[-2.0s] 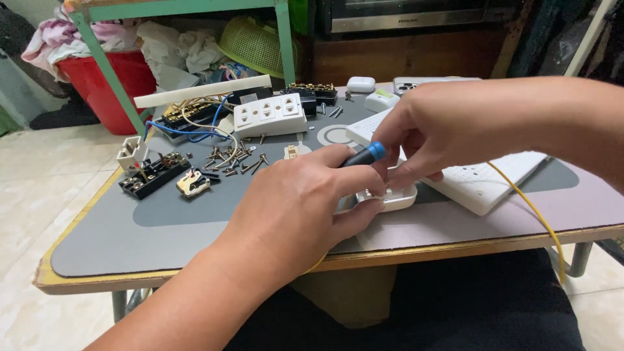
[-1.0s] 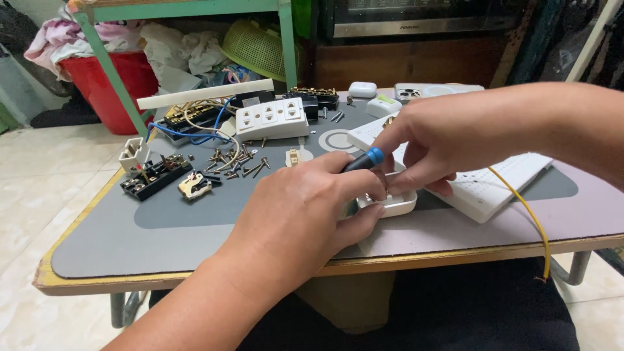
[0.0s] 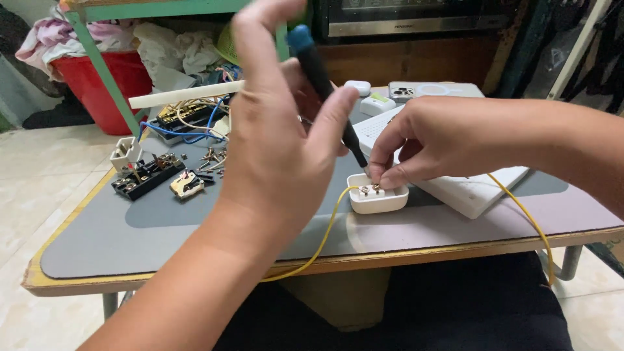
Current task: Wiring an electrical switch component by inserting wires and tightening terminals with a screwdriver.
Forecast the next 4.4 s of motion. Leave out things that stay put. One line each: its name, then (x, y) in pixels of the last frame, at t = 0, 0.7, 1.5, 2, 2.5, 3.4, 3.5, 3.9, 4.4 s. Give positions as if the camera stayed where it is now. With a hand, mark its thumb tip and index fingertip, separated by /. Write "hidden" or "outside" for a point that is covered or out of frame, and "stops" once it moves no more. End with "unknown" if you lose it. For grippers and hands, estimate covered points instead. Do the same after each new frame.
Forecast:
black screwdriver with blue cap: (328, 98) (345, 106) (356, 111) (352, 112) (349, 115) (354, 113) (356, 111) stops
loose yellow wire: (520, 205) (515, 200) (510, 194) (509, 193) stops
left hand: (350, 91)/(303, 21) (365, 107)/(334, 41) (365, 86)/(362, 33) (361, 89)/(356, 35) (366, 89)/(353, 36) (364, 80)/(365, 32) (363, 76)/(369, 30) (358, 73)/(373, 27) (379, 61)/(378, 35)

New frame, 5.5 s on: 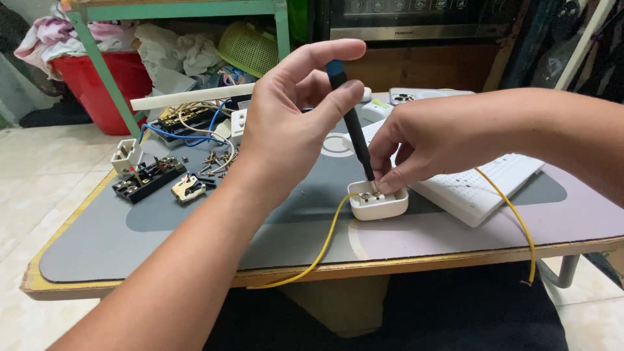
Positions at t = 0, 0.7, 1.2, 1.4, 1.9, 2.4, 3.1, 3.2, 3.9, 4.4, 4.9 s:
black screwdriver with blue cap: (353, 124) (348, 134) (349, 138) (348, 136) (352, 134) (363, 132) (369, 128) (369, 130) (367, 128) (365, 131) (364, 132)
left hand: (363, 88)/(364, 47) (367, 90)/(347, 106) (351, 101)/(371, 103) (369, 105)/(345, 115) (363, 103)/(375, 111) (366, 102)/(406, 105) (379, 101)/(375, 95) (376, 102)/(384, 92) (372, 99)/(392, 109) (361, 104)/(394, 101) (353, 106)/(398, 100)

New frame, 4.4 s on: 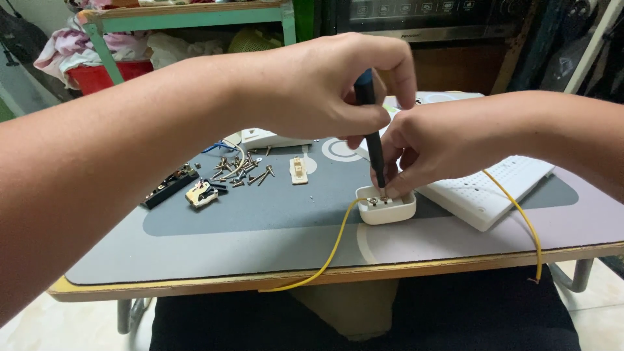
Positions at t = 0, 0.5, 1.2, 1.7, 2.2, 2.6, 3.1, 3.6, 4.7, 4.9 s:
black screwdriver with blue cap: (373, 139) (373, 140) (380, 134) (379, 135) (376, 137) (377, 135) (375, 138) (338, 99) (352, 193) (343, 179)
loose yellow wire: (516, 204) (517, 204) (516, 203) (517, 205) (518, 205) (519, 206) (522, 206) (530, 214) (504, 276) (517, 288)
left hand: (370, 113)/(402, 109) (362, 115)/(405, 109) (392, 102)/(408, 89) (386, 108)/(407, 87) (381, 110)/(407, 88) (403, 106)/(403, 93) (374, 109)/(404, 79) (356, 50)/(347, 79) (385, 227)/(386, 197) (372, 196)/(357, 193)
right hand: (386, 195)/(391, 201) (388, 193)/(394, 201) (389, 192)/(386, 198) (389, 194)/(385, 200) (388, 195)/(386, 202) (393, 194)/(386, 200) (389, 196)/(388, 203) (398, 196)/(397, 206) (407, 227)/(392, 166) (397, 231)/(402, 151)

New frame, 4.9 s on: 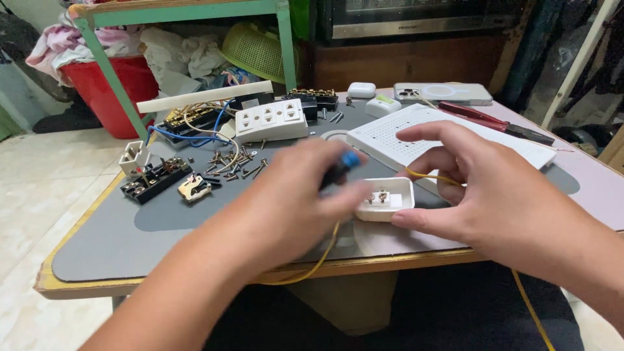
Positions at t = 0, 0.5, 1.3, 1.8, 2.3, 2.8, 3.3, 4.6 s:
black screwdriver with blue cap: (338, 170) (318, 142) (343, 141) (358, 130) (358, 136) (371, 124) (365, 124) (359, 127)
loose yellow wire: (516, 277) (498, 299) (495, 297) (492, 299) (494, 300) (489, 296) (490, 294) (496, 290)
left hand: (368, 186)/(353, 184) (315, 86)/(274, 70) (344, 89)/(304, 74) (358, 96)/(333, 65) (375, 103)/(326, 67) (363, 99)/(359, 54) (367, 95)/(348, 55) (364, 95)/(337, 56)
right hand: (394, 221)/(399, 141) (387, 225)/(400, 155) (389, 225)/(402, 156) (387, 227)/(409, 152) (389, 222)/(409, 159) (387, 224)/(405, 165) (390, 224)/(403, 167) (386, 216)/(385, 208)

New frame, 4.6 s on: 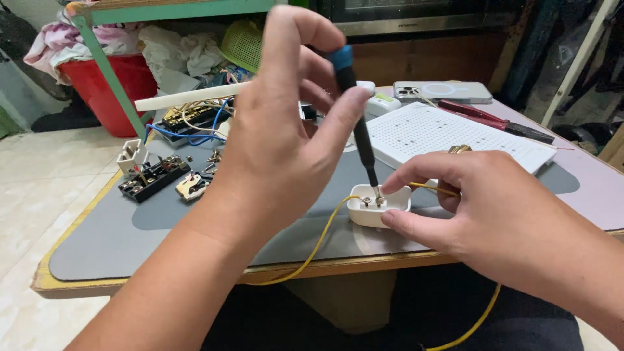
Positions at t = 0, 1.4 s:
black screwdriver with blue cap: (359, 125) (336, 108)
loose yellow wire: (497, 291) (502, 266)
left hand: (364, 92)/(335, 52) (340, 78)/(286, 44)
right hand: (386, 216)/(385, 208) (371, 204)/(378, 196)

